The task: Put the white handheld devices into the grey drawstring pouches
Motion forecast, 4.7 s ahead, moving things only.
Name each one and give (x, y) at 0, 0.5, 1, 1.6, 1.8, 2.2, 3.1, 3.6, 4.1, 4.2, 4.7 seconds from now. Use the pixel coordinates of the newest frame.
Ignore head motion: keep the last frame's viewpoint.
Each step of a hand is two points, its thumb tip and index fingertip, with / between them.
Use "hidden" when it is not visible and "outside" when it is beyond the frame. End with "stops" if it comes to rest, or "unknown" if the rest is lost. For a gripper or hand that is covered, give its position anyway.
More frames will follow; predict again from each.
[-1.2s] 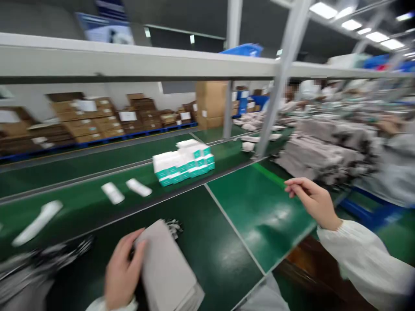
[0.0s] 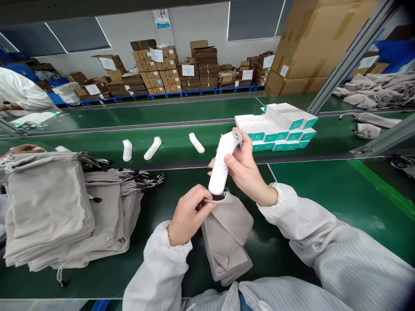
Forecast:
white handheld device: (222, 162) (209, 175) hidden hidden hidden hidden hidden hidden hidden hidden hidden
white handheld device: (196, 143) (196, 143) (196, 143) (211, 141) (220, 142) (217, 165) hidden hidden hidden hidden hidden
white handheld device: (152, 148) (152, 148) (152, 148) (152, 148) (152, 148) (152, 148) (152, 148) (209, 144) (217, 152) (218, 159) (201, 189)
grey drawstring pouch: (230, 220) (219, 214) (228, 175) (250, 137) stops
grey drawstring pouch: hidden hidden (222, 238) (220, 233) (219, 234) (218, 236) (238, 162) (283, 132) stops
left hand: (212, 201)/(211, 204) (207, 182)/(206, 186) (194, 191)/(192, 183) (200, 201)/(206, 205) (200, 200)/(205, 205) (202, 200)/(203, 207) (196, 197)/(197, 191) (196, 197)/(199, 204) (199, 199)/(201, 204) (199, 198)/(201, 203) (201, 193)/(197, 198)
right hand: (225, 153)/(235, 127) (217, 167)/(207, 166) (253, 119)/(253, 121) (221, 145)/(216, 136) (218, 149)/(225, 126) (212, 172)/(228, 133) (264, 118)/(265, 120) (204, 145)/(208, 142) (212, 148)/(224, 122) (214, 155)/(225, 127) (204, 188)/(198, 191)

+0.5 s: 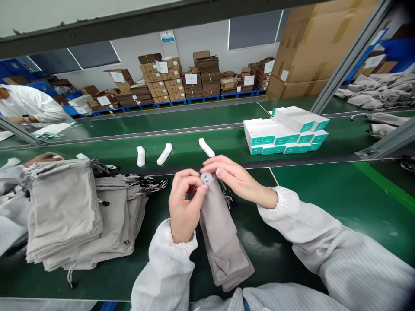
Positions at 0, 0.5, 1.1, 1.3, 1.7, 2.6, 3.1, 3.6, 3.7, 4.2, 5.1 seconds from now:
white handheld device: (206, 147) (206, 147) (212, 146) (220, 147) (215, 169) hidden hidden hidden hidden hidden hidden
white handheld device: (165, 154) (165, 154) (165, 154) (165, 154) (165, 154) (165, 154) (210, 149) (216, 157) (217, 164) (202, 193) hidden
white handheld device: (141, 155) (141, 155) (141, 155) (141, 155) (141, 155) (141, 155) (141, 155) (141, 155) (141, 155) (141, 155) (211, 144)
grey drawstring pouch: (217, 216) (226, 179) (245, 143) stops
grey drawstring pouch: hidden (222, 240) (219, 236) (218, 236) (217, 238) (233, 166) (272, 138) stops
grey drawstring pouch: hidden hidden hidden hidden hidden (216, 236) (212, 235) (213, 234) (214, 234) (209, 231) (255, 145)
left hand: (206, 185)/(205, 190) (195, 195)/(192, 187) (201, 204)/(206, 208) (201, 203)/(205, 208) (203, 204)/(204, 210) (197, 200)/(197, 195) (197, 201)/(200, 208) (199, 203)/(202, 207) (199, 202)/(202, 206) (201, 196)/(197, 201) (197, 201)/(200, 207)
right hand: (214, 172)/(206, 170) (247, 126)/(248, 128) (223, 150)/(217, 141) (218, 153)/(225, 132) (211, 177)/(226, 139) (258, 124)/(259, 126) (206, 150)/(210, 147) (211, 153)/(222, 128) (213, 160)/(224, 133) (203, 192)/(198, 194) (216, 152)/(213, 143)

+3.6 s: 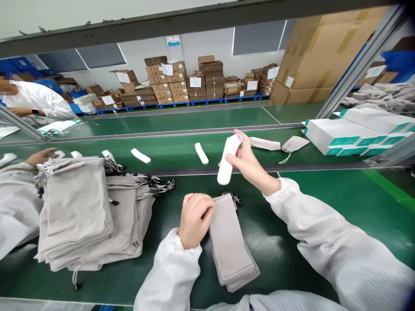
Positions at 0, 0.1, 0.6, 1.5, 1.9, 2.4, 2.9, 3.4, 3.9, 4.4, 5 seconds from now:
white handheld device: (228, 159) (231, 166) (214, 195) hidden hidden hidden hidden hidden hidden hidden hidden
white handheld device: (202, 153) (202, 153) (202, 153) (220, 147) (227, 155) hidden hidden hidden hidden hidden hidden
white handheld device: (141, 155) (141, 155) (141, 155) (141, 155) (141, 155) (141, 155) (141, 155) (182, 153) (214, 170) (224, 180) hidden
grey drawstring pouch: (230, 238) (230, 238) (231, 234) (283, 147) stops
grey drawstring pouch: hidden hidden hidden (229, 240) (229, 241) (218, 245) (242, 156) (290, 149) stops
left hand: (211, 205)/(214, 209) (211, 204)/(214, 209) (214, 198)/(210, 203) (207, 203)/(211, 209) (215, 209)/(212, 215) (208, 199)/(202, 204) (204, 203)/(208, 200) (205, 206)/(210, 211) (217, 208)/(215, 211) (225, 209)/(222, 214) (198, 191)/(197, 201)
right hand: (224, 155)/(235, 131) (227, 161)/(237, 135) (218, 194)/(212, 196) (223, 154)/(220, 145) (222, 159)/(234, 131) (222, 199)/(219, 203) (235, 136)/(238, 119) (193, 158)/(187, 149) (213, 177)/(224, 145) (228, 170)/(233, 149) (226, 192)/(227, 194)

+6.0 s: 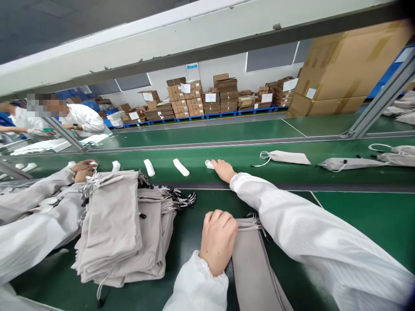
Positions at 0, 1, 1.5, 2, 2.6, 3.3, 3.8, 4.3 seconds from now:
white handheld device: (181, 167) (181, 167) (201, 165) (229, 169) hidden hidden hidden hidden
white handheld device: (149, 168) (149, 168) (149, 168) (149, 168) (149, 168) (149, 168) (203, 164) (279, 203)
grey drawstring pouch: (253, 268) (278, 231) (270, 162) stops
grey drawstring pouch: hidden (260, 281) (252, 267) (258, 271) (249, 270) (272, 161) stops
grey drawstring pouch: hidden hidden hidden hidden hidden (257, 275) (255, 257) (260, 274)
left hand: (232, 226)/(235, 235) (225, 215)/(218, 208) (232, 227)/(236, 231) (238, 226)/(235, 233) (235, 219)/(229, 225) (232, 226)/(236, 227) (236, 225)/(236, 234) (248, 231)/(241, 236)
right hand: (216, 169)/(212, 163) (299, 174)/(304, 175) (205, 170)/(204, 158) (223, 174)/(225, 152) (262, 219)/(258, 223) (204, 168)/(199, 155) (210, 169)/(199, 158) (253, 203)/(256, 163)

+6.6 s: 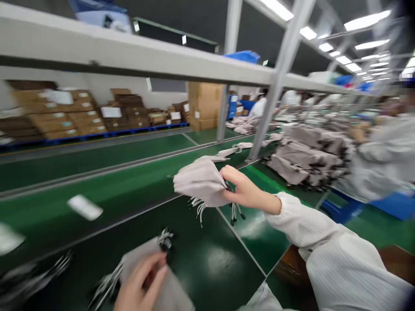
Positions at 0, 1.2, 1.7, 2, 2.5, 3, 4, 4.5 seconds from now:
white handheld device: (85, 207) (103, 203) (105, 227) (82, 285) hidden hidden hidden hidden
white handheld device: (8, 238) (8, 238) (8, 238) (8, 238) (8, 238) (81, 213) hidden hidden
bunch of grey pouches: (201, 181) outside stops
grey drawstring pouch: hidden (185, 279) (184, 267) (191, 265) (190, 223) (219, 156) stops
grey drawstring pouch: hidden hidden hidden hidden outside outside (116, 291) hidden
left hand: (165, 268)/(166, 261) (115, 292)/(122, 295) (121, 294)/(116, 304) (119, 284)/(113, 290) (88, 296)/(77, 287) (116, 283)/(119, 291) (69, 296)/outside (133, 279)/(131, 278)
right hand: (221, 187)/(220, 187) (114, 210)/(110, 200) (110, 216)/(116, 188) (115, 253)/(114, 242) (147, 187)/(152, 184) (98, 214)/(93, 203) unknown

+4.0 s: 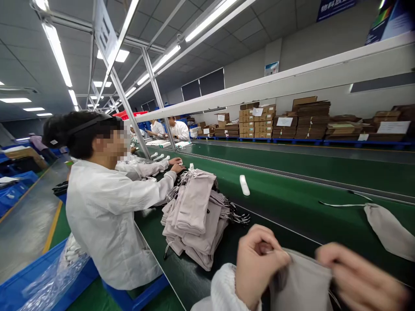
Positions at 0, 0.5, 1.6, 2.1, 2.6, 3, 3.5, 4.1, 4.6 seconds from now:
white handheld device: (244, 185) (244, 185) (305, 224) hidden hidden hidden hidden hidden hidden
grey drawstring pouch: (303, 283) hidden hidden hidden hidden outside stops
grey drawstring pouch: hidden (313, 292) hidden (289, 278) (391, 234) outside stops
left hand: (291, 252)/(274, 250) (290, 278)/(291, 276) (318, 290)/(295, 283) (273, 245)/(261, 249) (303, 285)/(310, 282) (302, 284)/(311, 287) unknown

